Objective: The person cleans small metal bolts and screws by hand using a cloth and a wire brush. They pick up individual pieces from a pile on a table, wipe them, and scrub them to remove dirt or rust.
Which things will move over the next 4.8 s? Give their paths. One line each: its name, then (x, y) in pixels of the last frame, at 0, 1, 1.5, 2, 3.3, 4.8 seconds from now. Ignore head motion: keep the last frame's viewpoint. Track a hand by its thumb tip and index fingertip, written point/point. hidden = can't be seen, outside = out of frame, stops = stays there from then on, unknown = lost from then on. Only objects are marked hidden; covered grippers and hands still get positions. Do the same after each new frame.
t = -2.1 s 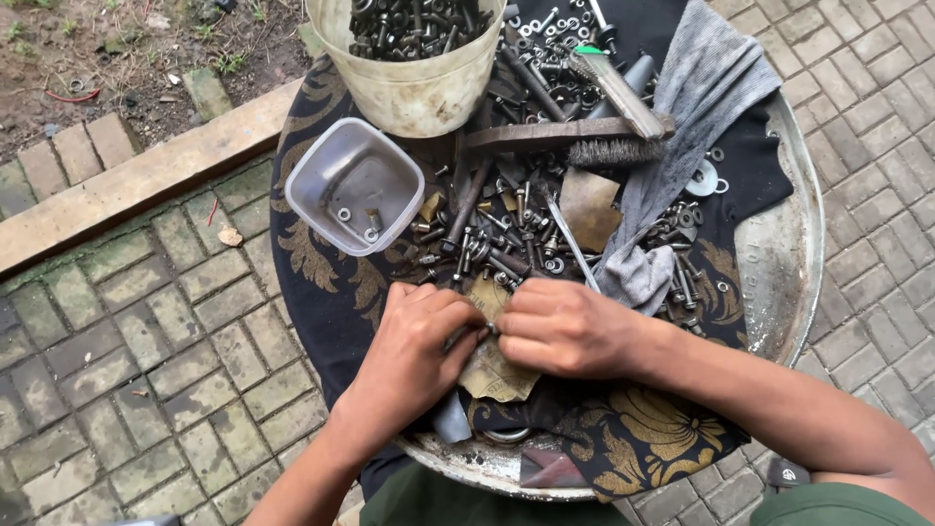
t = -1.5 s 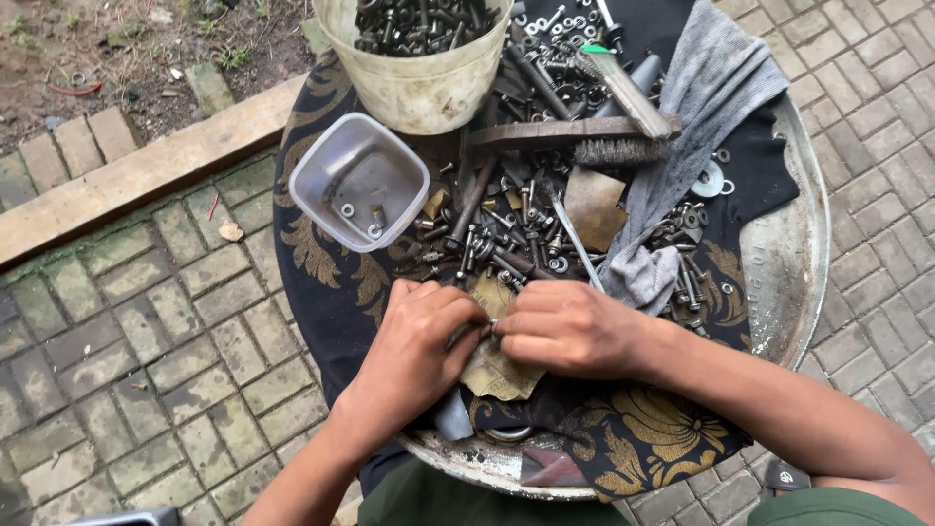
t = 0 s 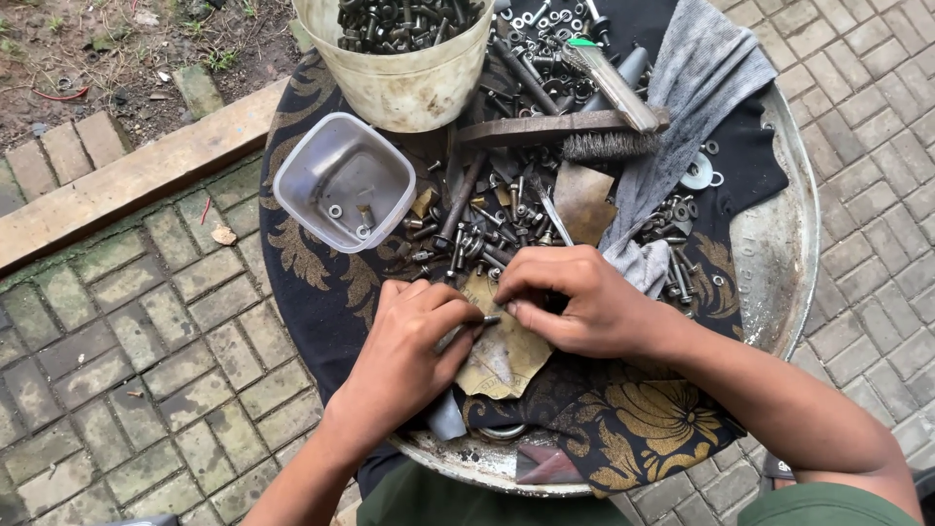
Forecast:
right hand: (507, 297)/(499, 305) (490, 329)/(485, 320) (493, 324)/(485, 311) (500, 319)/(486, 310) (498, 315)/(485, 315) (497, 318)/(493, 322)

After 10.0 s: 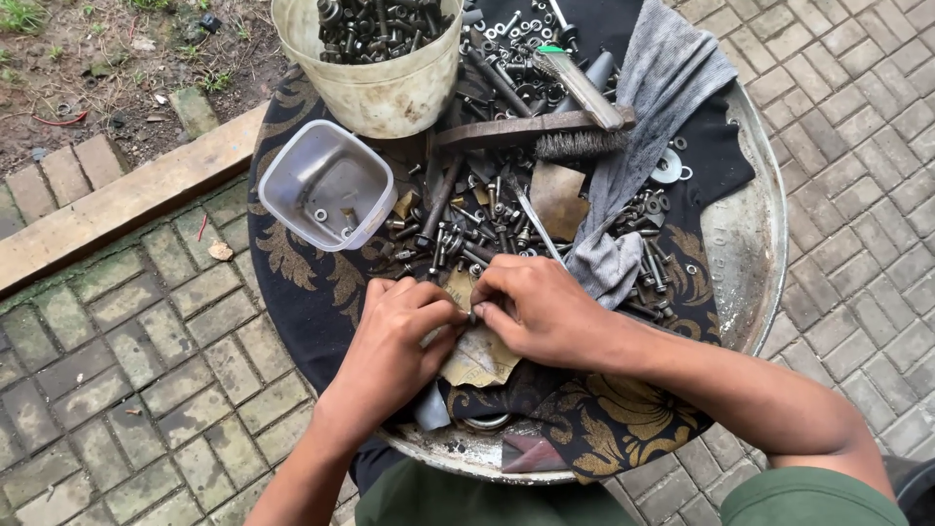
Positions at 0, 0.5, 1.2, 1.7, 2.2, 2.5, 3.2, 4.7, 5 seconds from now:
small grey metal fitting: hidden (476, 318) (489, 285) (480, 315) (476, 323) (477, 320) (473, 330) (488, 314) (488, 314)
right hand: (484, 306)/(483, 305) (484, 308)/(481, 308) (495, 281)/(493, 282) (482, 310)/(482, 311) (484, 317)/(485, 317) (482, 313)/(485, 313) (482, 324)/(481, 326) (535, 259)/(550, 237) (553, 244)/(544, 230)

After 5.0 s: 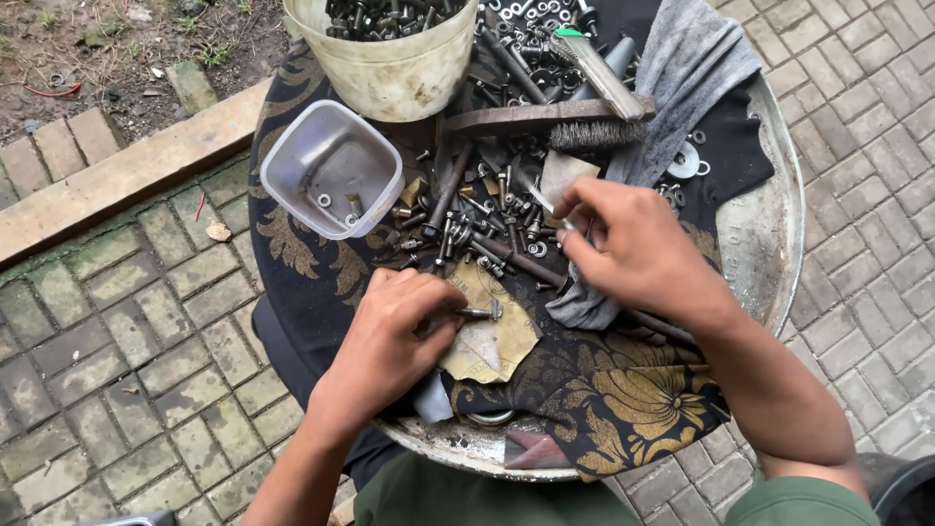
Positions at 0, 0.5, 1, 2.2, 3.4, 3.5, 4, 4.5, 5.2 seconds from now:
small wire brush with a thin pale handle: (567, 225) (594, 245) (540, 320) (538, 321) (549, 276) (550, 273) (545, 268) (543, 289) (546, 280)
small dark metal bolt: (473, 313) (476, 312) (473, 307) (472, 310) (464, 303) (467, 303) (456, 294) stops
worn yellowish sandpaper piece: (485, 327) (485, 327) (485, 327) (485, 327) (485, 327) (485, 327) (466, 328) stops
left hand: (452, 325)/(461, 315) (452, 322)/(461, 305) (451, 320)/(458, 303) (452, 319)/(457, 304) (459, 308)/(467, 303) (456, 307)/(466, 304) (446, 299)/(460, 291) (452, 298)/(464, 293) (447, 300)/(452, 307)
right hand: (566, 238)/(557, 223) (554, 258)/(540, 247) (530, 341)/(530, 348) (532, 354)/(554, 361) (544, 298)/(540, 309) (543, 297)/(539, 308) (535, 295)/(526, 307) (532, 317)/(529, 328) (534, 311)/(533, 323)

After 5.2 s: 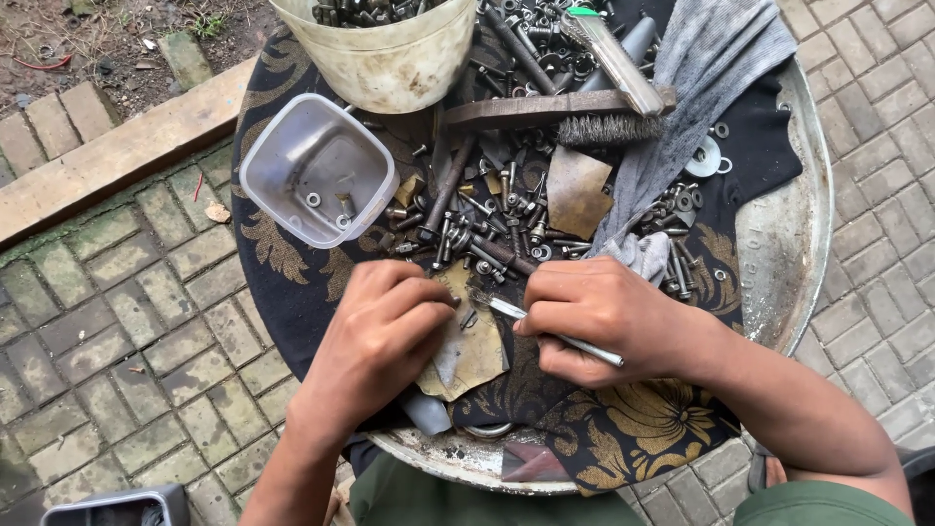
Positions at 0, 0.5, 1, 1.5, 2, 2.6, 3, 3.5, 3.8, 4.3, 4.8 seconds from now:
small wire brush with a thin pale handle: (548, 327) (551, 332) (537, 345) (548, 330) (560, 332) (551, 324) (543, 345) (541, 343) (545, 339) (543, 335) (543, 330)
left hand: (443, 311)/(447, 320) (436, 312)/(438, 306) (436, 316)/(441, 312) (441, 316)/(441, 310) (444, 311)/(446, 311) (439, 309)/(433, 303) (437, 305)/(432, 307) stops
right hand: (536, 328)/(535, 341) (544, 332)/(545, 344) (530, 344)/(526, 354) (540, 329)/(537, 343) (554, 332)/(548, 350) (529, 320)/(534, 328) (515, 339)/(532, 350) (513, 337)/(532, 348) (515, 334)/(538, 343) (512, 332)/(534, 338) (507, 324)/(534, 333)

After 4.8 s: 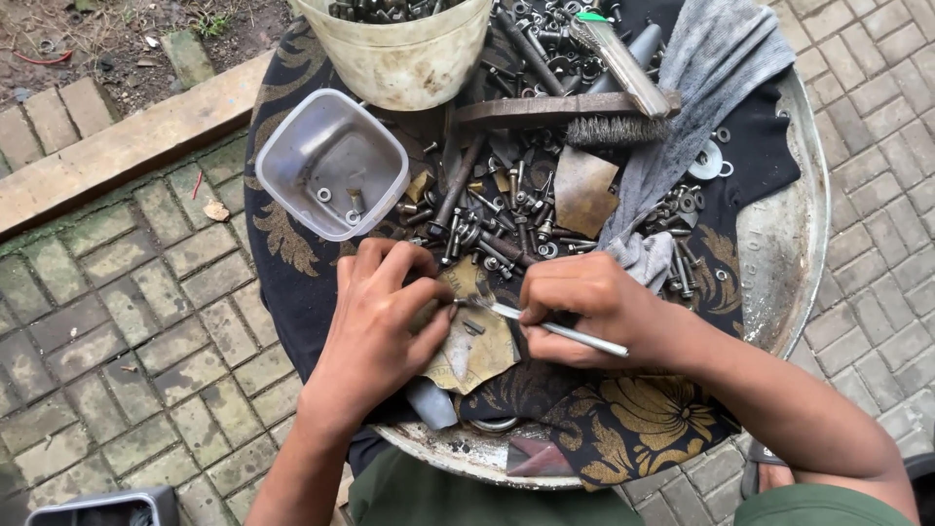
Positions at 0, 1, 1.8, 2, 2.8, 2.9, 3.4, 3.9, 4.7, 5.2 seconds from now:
small wire brush with a thin pale handle: (552, 326) (558, 331) (565, 335) (564, 331) (554, 337) (549, 340) (553, 331) (544, 343) (548, 322) (547, 284)
right hand: (516, 319)/(543, 328) (526, 324)/(551, 333) (530, 324)/(555, 340) (529, 320)/(557, 333) (518, 325)/(550, 337) (513, 329)/(542, 342) (514, 323)/(544, 332) (526, 334)/(544, 347) (525, 324)/(538, 333) (557, 246)/(545, 266)

